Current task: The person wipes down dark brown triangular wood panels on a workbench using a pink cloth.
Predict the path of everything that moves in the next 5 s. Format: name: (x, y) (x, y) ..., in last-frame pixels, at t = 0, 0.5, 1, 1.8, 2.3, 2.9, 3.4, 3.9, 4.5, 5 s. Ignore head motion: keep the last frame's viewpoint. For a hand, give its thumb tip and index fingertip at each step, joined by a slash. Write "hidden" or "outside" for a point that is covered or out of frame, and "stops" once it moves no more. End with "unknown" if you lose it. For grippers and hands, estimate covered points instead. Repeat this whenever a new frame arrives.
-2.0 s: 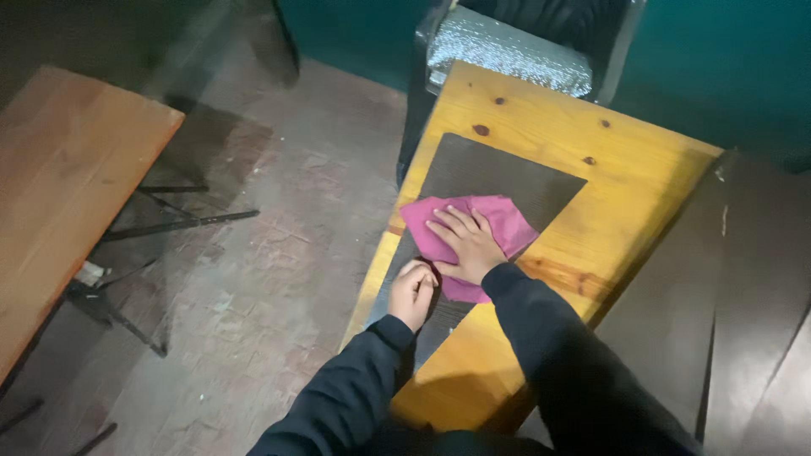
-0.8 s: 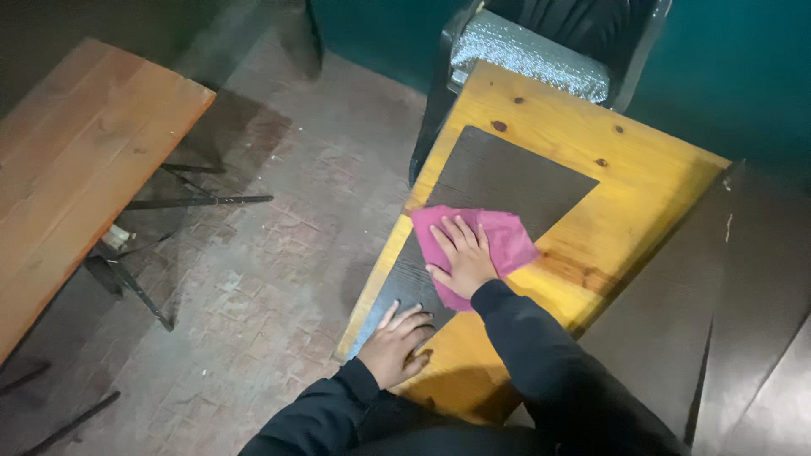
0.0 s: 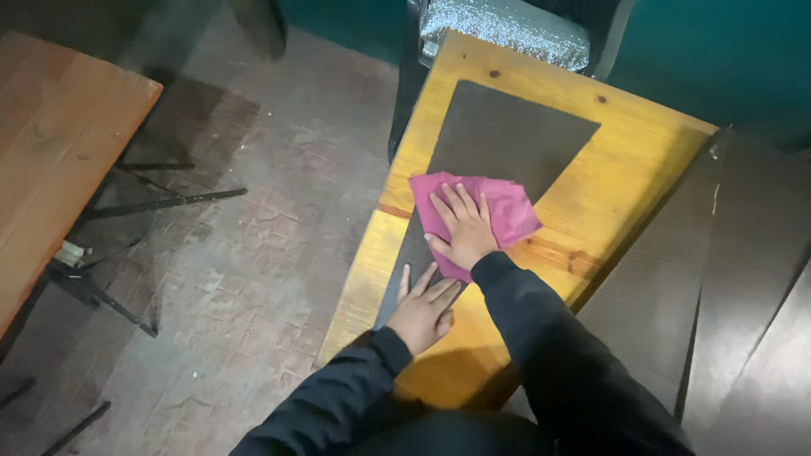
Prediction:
pink cloth: (475, 218) (475, 218) (463, 228) (442, 270) (457, 288) (463, 288) (435, 330) (415, 378) (390, 408) (402, 418)
left hand: (447, 315)/(461, 284) (431, 323)/(444, 305) (425, 320)/(439, 299) (402, 347)/(408, 329) (404, 354)/(392, 320) (390, 368)/(377, 333) (370, 389)/(371, 370) (344, 402)/(352, 397) (373, 406)/(377, 379) (389, 401)/(393, 380)
right hand: (431, 232)/(437, 191) (434, 233)/(439, 192) (429, 264)/(419, 221) (412, 296)/(407, 252) (432, 321)/(409, 294) (440, 309)/(418, 297) (416, 349)/(395, 336) (387, 401)/(370, 386) (443, 401)/(399, 376) (404, 433)/(407, 409)

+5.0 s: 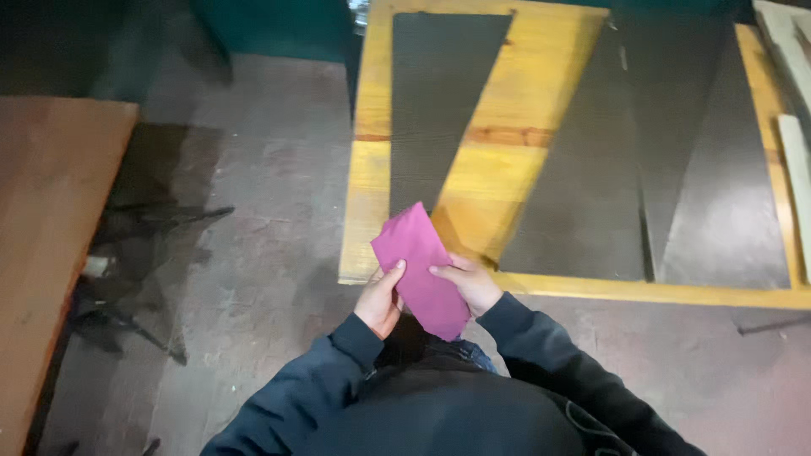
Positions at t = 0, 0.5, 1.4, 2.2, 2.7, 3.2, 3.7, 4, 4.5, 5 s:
pink cloth: (419, 271) (496, 275) (702, 249) outside outside outside stops
left hand: (405, 262)/(404, 250) (499, 266)/(495, 246) (733, 230)/(717, 222) outside/(808, 219) (805, 231)/(788, 218) (629, 183)/(630, 177) (475, 179)/(483, 177) (434, 196)/(425, 175) (434, 225)/(403, 175) (441, 227)/(405, 172)
right hand: (422, 271)/(420, 259) (516, 266)/(511, 252) (724, 247)/(719, 231) outside (791, 243)/outside (696, 199)/(696, 178) (574, 190)/(570, 175) (518, 200)/(515, 195) (466, 198)/(456, 196) (444, 191)/(439, 187)

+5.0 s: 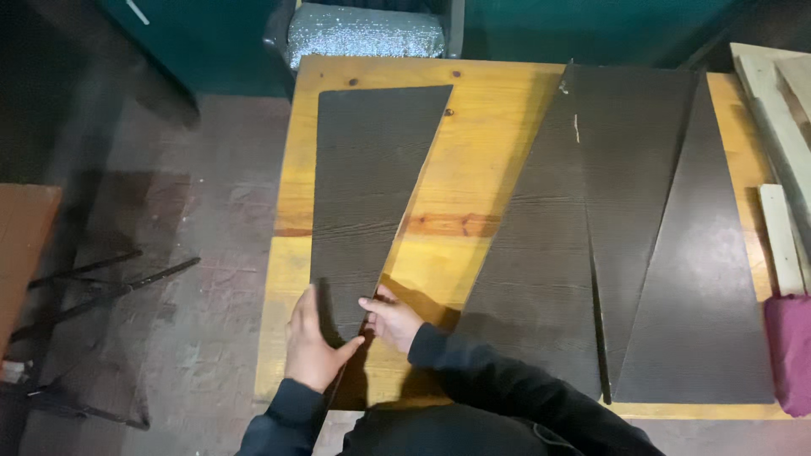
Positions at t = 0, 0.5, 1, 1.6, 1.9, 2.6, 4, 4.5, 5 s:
dark brown triangular wood panel: (365, 184) (382, 176) (451, 154) (469, 159) (468, 160) (477, 162) stops
left hand: (358, 343)/(310, 287) (360, 339)/(354, 340) (423, 303)/(406, 307) (444, 288)/(414, 289) (448, 291)/(421, 292) (456, 299)/(422, 305) (438, 314)/(437, 282) (473, 356)/(479, 348) (609, 413)/(611, 407)
right hand: (362, 301)/(359, 292) (385, 294)/(384, 285) (440, 256)/(445, 247) (473, 249)/(476, 257) (518, 268)/(515, 272) (520, 287)/(528, 261) (523, 321)/(526, 301) (555, 396)/(552, 380) (680, 418)/(676, 409)

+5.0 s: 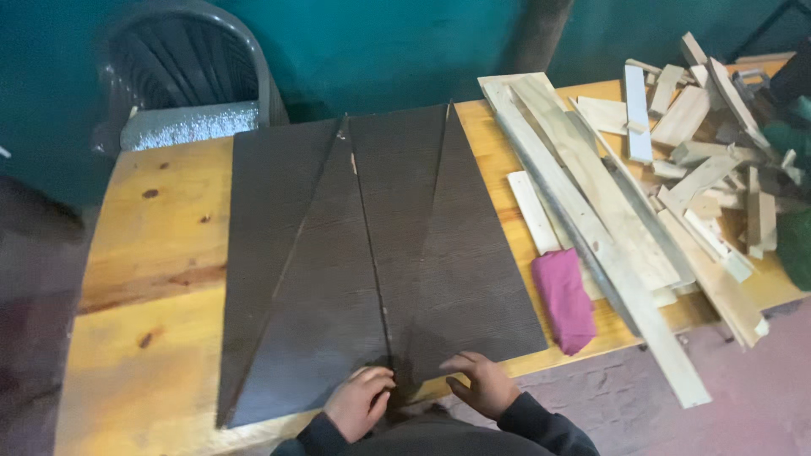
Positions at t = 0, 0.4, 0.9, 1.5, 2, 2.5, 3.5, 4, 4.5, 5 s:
dark brown triangular wood panel: (269, 213) (269, 213) (269, 213) (269, 213) (269, 213) (269, 213) (276, 212) (285, 213) (216, 218) (167, 225)
left hand: (387, 392)/(393, 387) (423, 404)/(427, 391) (421, 415)/(418, 400) (417, 401)/(422, 395) (313, 382)/(326, 375) (242, 368)/(241, 360) (202, 358)/(240, 366) (225, 370)/(234, 381) (171, 421)/(154, 424) (117, 406)/(104, 418)
right hand: (452, 378)/(444, 371) (490, 393)/(481, 369) (481, 398)/(472, 370) (475, 387)/(474, 370) (471, 385)/(469, 366) (466, 378)/(478, 372) (298, 258)/(295, 262) (272, 250)/(292, 256) (217, 295)/(219, 291) (155, 289)/(166, 289)

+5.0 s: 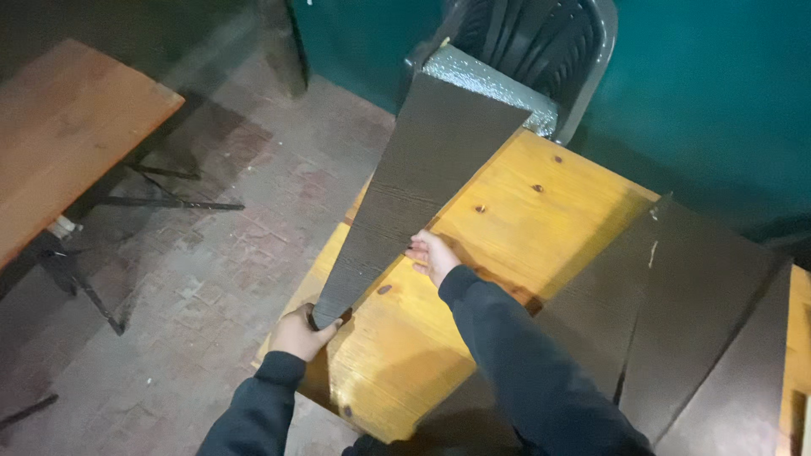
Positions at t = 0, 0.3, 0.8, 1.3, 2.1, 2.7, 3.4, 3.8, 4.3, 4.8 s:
dark brown triangular wood panel with chipped tip: (577, 361) (577, 361) (577, 361) (577, 361) (577, 361) (569, 388) (586, 399) (569, 388) (506, 365) (428, 310)
left hand: (341, 325)/(319, 319) (333, 313)/(312, 306) (316, 297)/(291, 286) (350, 307)/(335, 267) (464, 379)/(454, 350) (483, 373)/(463, 371) (518, 366)/(485, 367) (486, 376)/(468, 379) (421, 356)/(409, 359) (359, 290)/(355, 294)
right hand: (414, 240)/(412, 239) (428, 242)/(436, 232) (490, 347)/(482, 343) (542, 401)/(539, 386) outside/(581, 436) outside/(581, 436) outside/(588, 438) outside/(577, 437) (532, 430)/(541, 393) (452, 377)/(464, 357)

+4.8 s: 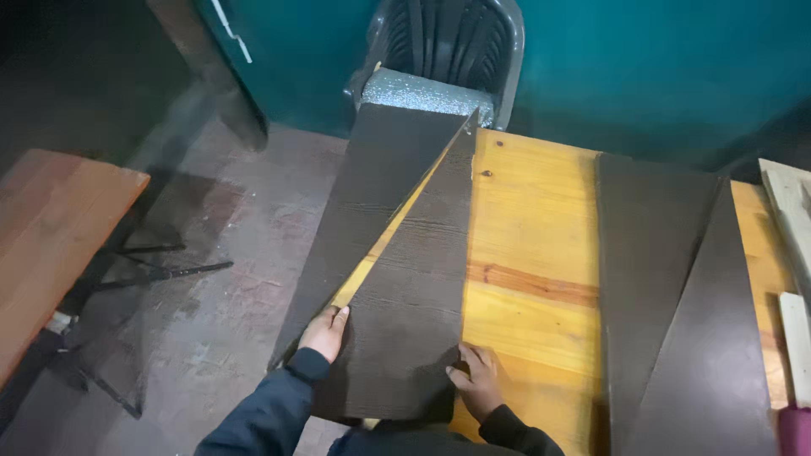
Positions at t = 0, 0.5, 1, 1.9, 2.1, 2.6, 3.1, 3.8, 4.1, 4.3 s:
dark brown triangular wood panel with chipped tip: (412, 310) (411, 303) (410, 297) (398, 291) stops
dark brown triangular wood panel: (646, 253) (646, 253) (646, 253) (646, 253) (646, 253) (646, 253) (646, 253) (621, 250) (636, 256) (638, 255)
left hand: (345, 308)/(344, 314) (354, 299)/(344, 301) (365, 328)/(360, 298) (340, 331)/(328, 288) (338, 332)/(329, 289) (326, 309)/(326, 288) (480, 347)/(488, 327) (587, 414)/(572, 397) (609, 399)/(597, 401) (629, 396)/(633, 399)
right hand: (450, 366)/(459, 346) (436, 360)/(447, 337) (426, 360)/(456, 330) (395, 405)/(424, 330) (394, 406)/(424, 328) (434, 389)/(453, 342) (582, 431)/(573, 404) (665, 425)/(662, 394) (665, 413)/(654, 393) (688, 380)/(646, 365)

